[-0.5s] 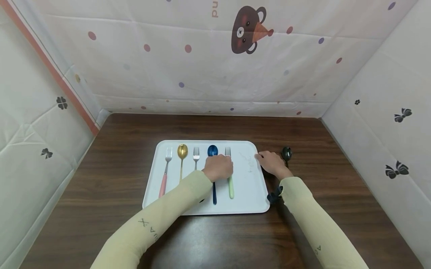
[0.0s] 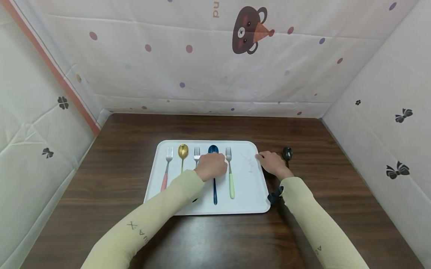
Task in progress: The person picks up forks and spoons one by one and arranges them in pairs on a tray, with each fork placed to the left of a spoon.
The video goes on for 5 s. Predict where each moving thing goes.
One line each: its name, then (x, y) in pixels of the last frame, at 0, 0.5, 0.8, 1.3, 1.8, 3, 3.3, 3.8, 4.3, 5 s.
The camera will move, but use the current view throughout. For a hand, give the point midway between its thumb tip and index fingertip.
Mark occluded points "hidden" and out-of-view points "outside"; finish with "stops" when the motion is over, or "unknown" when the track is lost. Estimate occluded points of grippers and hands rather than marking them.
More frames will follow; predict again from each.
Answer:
left hand: (223, 167) (214, 167) (211, 166) (205, 162) (192, 161) (160, 154) (155, 158) stops

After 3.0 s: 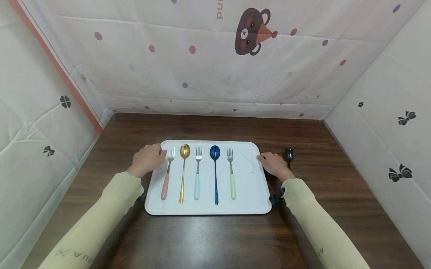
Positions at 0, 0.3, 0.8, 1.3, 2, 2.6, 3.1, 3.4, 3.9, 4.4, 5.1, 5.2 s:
black spoon: (290, 166) (290, 166) (290, 166) (290, 166) (290, 166) (290, 166) (290, 166) (290, 170) (290, 170) (285, 170) (272, 167) (270, 167)
left hand: (162, 154) (157, 157) stops
right hand: (261, 156) (261, 157) (262, 156) (261, 157) (262, 161) (281, 163) (294, 169) (292, 170) (293, 171) (289, 170) (275, 167) (272, 167)

